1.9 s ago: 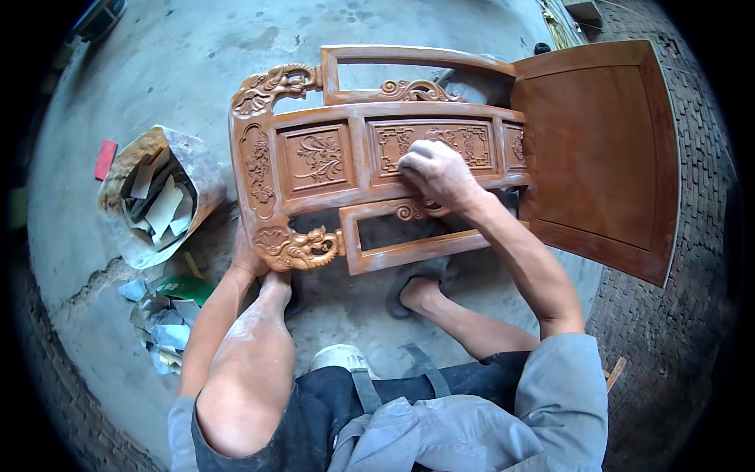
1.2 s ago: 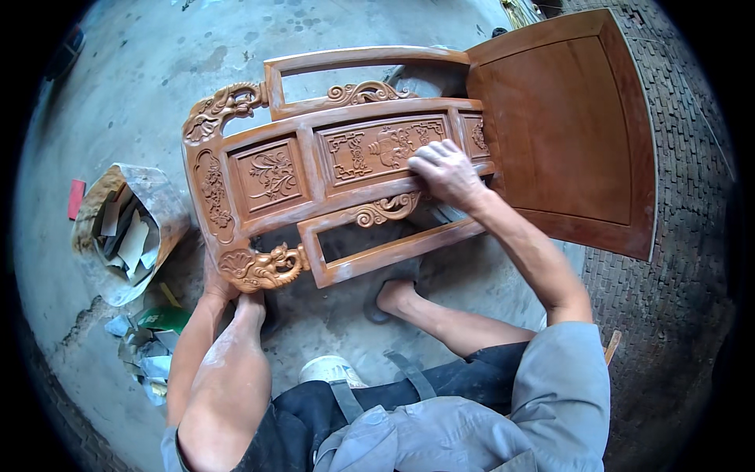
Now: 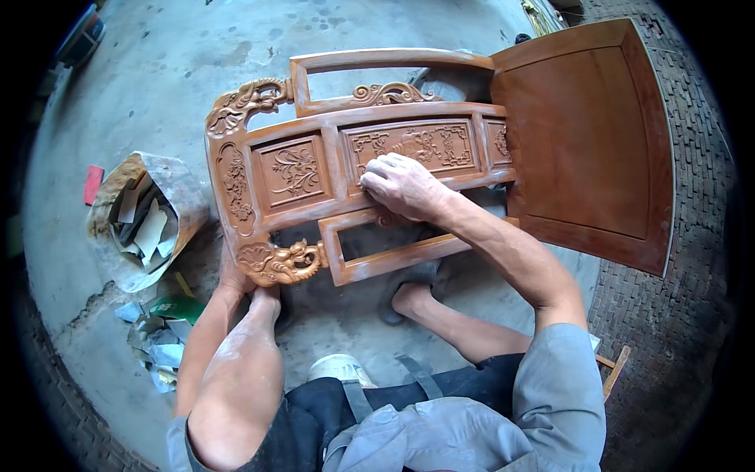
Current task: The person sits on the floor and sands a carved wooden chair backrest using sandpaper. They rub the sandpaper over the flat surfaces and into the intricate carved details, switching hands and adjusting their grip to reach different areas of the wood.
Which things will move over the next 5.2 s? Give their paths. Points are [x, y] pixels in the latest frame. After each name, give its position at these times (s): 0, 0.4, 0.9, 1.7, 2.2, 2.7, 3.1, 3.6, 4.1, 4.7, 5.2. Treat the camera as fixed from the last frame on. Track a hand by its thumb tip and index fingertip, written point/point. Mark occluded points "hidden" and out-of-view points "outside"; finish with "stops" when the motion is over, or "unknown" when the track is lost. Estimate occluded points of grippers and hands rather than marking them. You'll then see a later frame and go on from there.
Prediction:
folded dark sandpaper piece: [363, 185] [356, 189] [468, 170] [457, 177] [439, 178] [318, 220] [415, 111] [335, 114] [330, 115] [259, 147] [285, 141]
right hand: [371, 193]/[373, 186] [365, 195]/[362, 188] [472, 169]/[471, 165] [454, 176]/[453, 175] [434, 184]/[431, 179] [334, 226]/[327, 218] [411, 111]/[413, 106] [338, 110]/[338, 106] [329, 114]/[333, 110] [269, 148]/[261, 143] [297, 135]/[287, 133]

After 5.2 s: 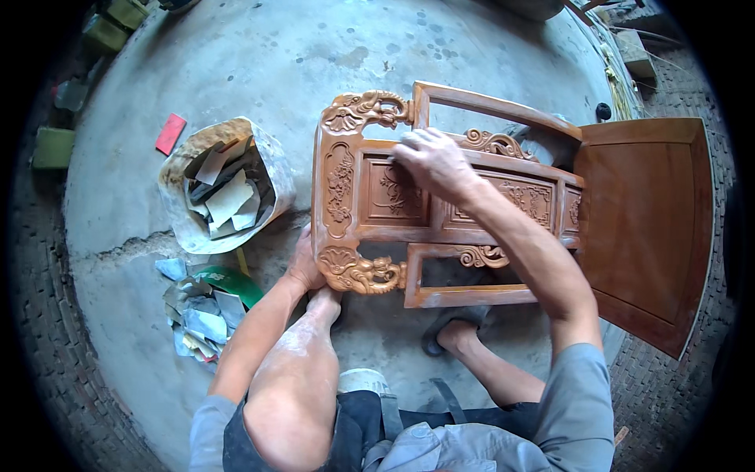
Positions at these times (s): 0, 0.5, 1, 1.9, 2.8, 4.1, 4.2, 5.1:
folded dark sandpaper piece: [394, 158] [412, 157] [372, 154] [441, 168] hidden [435, 216] [433, 216] [426, 220]
right hand: [407, 157]/[398, 152] [414, 159]/[417, 155] [375, 155]/[376, 152] [433, 170]/[436, 173] [428, 205]/[436, 199] [435, 219]/[433, 213] [434, 218]/[433, 214] [428, 223]/[430, 217]

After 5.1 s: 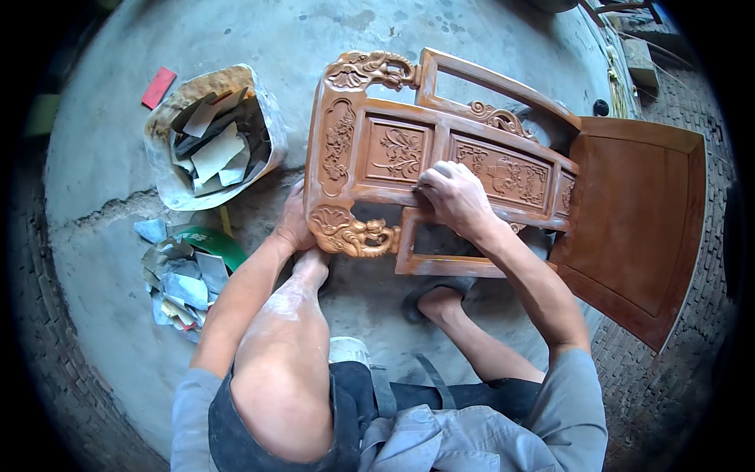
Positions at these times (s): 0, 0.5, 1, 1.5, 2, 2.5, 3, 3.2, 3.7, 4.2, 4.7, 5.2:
folded dark sandpaper piece: [419, 188] [383, 185] [378, 183] [412, 178] [401, 180] [436, 169] [435, 139] [429, 135] [407, 128] [393, 124] [382, 165] [387, 171]
right hand: [422, 190]/[424, 185] [391, 192]/[391, 184] [387, 191]/[386, 184] [415, 186]/[415, 180] [404, 186]/[402, 179] [430, 168]/[435, 168] [427, 143]/[432, 145] [425, 136]/[429, 131] [405, 130]/[409, 129] [386, 126]/[389, 127] [374, 170]/[379, 169] [376, 172]/[383, 172]

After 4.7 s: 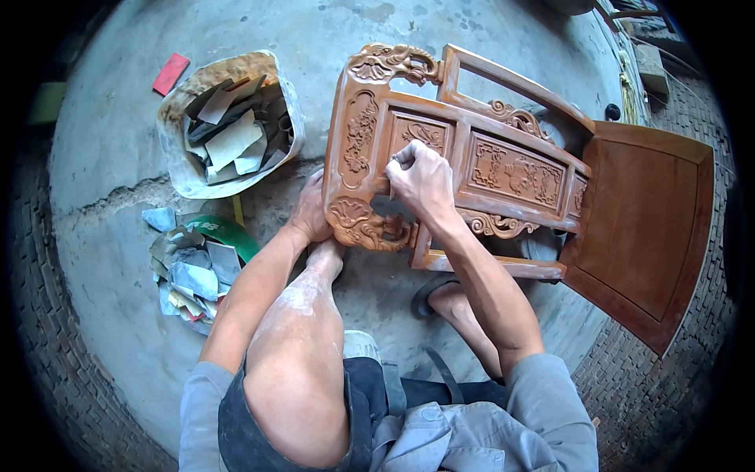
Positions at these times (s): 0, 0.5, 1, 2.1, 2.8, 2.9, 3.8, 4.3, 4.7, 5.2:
folded dark sandpaper piece: [402, 158] [408, 164] [402, 113] [537, 197] [502, 242] [474, 233] [487, 251] stops
small folded gray sandpaper piece: hidden hidden hidden hidden [277, 240] [352, 219] [468, 160] [457, 148] [452, 175] [477, 136]
left hand: [348, 211]/[359, 186] [351, 209]/[361, 184] [351, 211]/[362, 184] [357, 216]/[359, 188] [294, 240]/[297, 234] [356, 229]/[353, 220] [448, 164]/[463, 169] [436, 158]/[449, 162] [432, 177]/[450, 182] [468, 140]/[476, 135]
right hand: [395, 162]/[400, 162] [397, 164]/[404, 165] [395, 117]/[404, 119] [538, 203]/[538, 199] [500, 247]/[506, 238] [473, 235]/[481, 227] [480, 250]/[489, 240] stops

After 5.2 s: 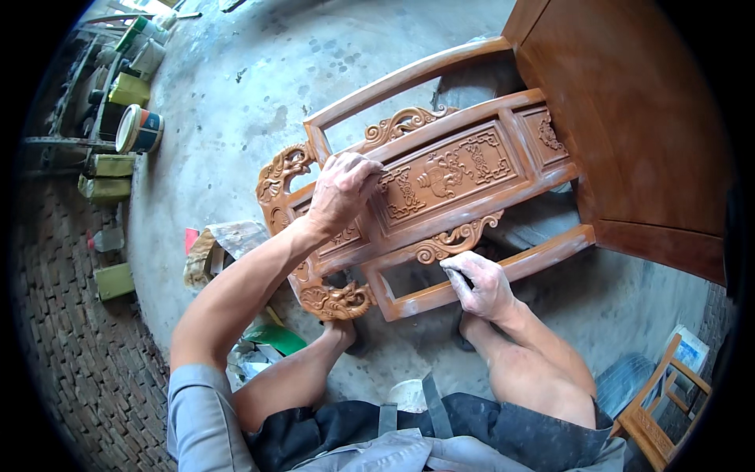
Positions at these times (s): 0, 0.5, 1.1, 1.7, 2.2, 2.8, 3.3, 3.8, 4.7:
small folded gray sandpaper piece: [380, 172] [376, 174] [430, 147] [473, 132] [488, 121] [483, 120] [503, 176] [488, 186] [514, 178]
left hand: [375, 182]/[375, 174] [377, 179]/[378, 172] [425, 154]/[425, 147] [472, 135]/[471, 129] [482, 134]/[490, 128] [477, 142]/[490, 133] [498, 184]/[497, 178] [490, 186]/[490, 181] [511, 181]/[506, 176]

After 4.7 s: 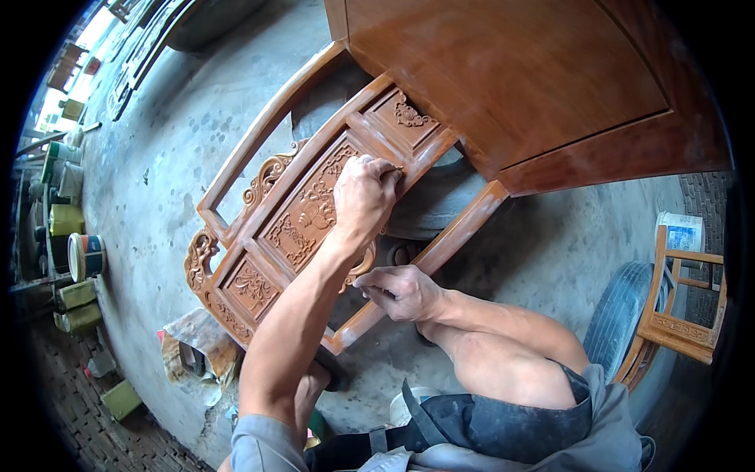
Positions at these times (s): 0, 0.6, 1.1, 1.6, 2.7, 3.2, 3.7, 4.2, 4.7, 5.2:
folded dark sandpaper piece: [375, 289] [385, 277] [387, 273] stops
small folded gray sandpaper piece: [395, 172] [257, 282] [242, 271] [223, 312] [229, 322] [234, 331] [249, 338] [254, 336] [258, 337] [247, 319]
left hand: [392, 177]/[387, 174] [266, 296]/[263, 291] [245, 273]/[242, 271] [224, 305]/[226, 304] [232, 318]/[232, 324] [239, 328]/[241, 332] [254, 345]/[253, 339] [252, 334]/[255, 332] [259, 333]/[257, 331] [248, 314]/[247, 314]

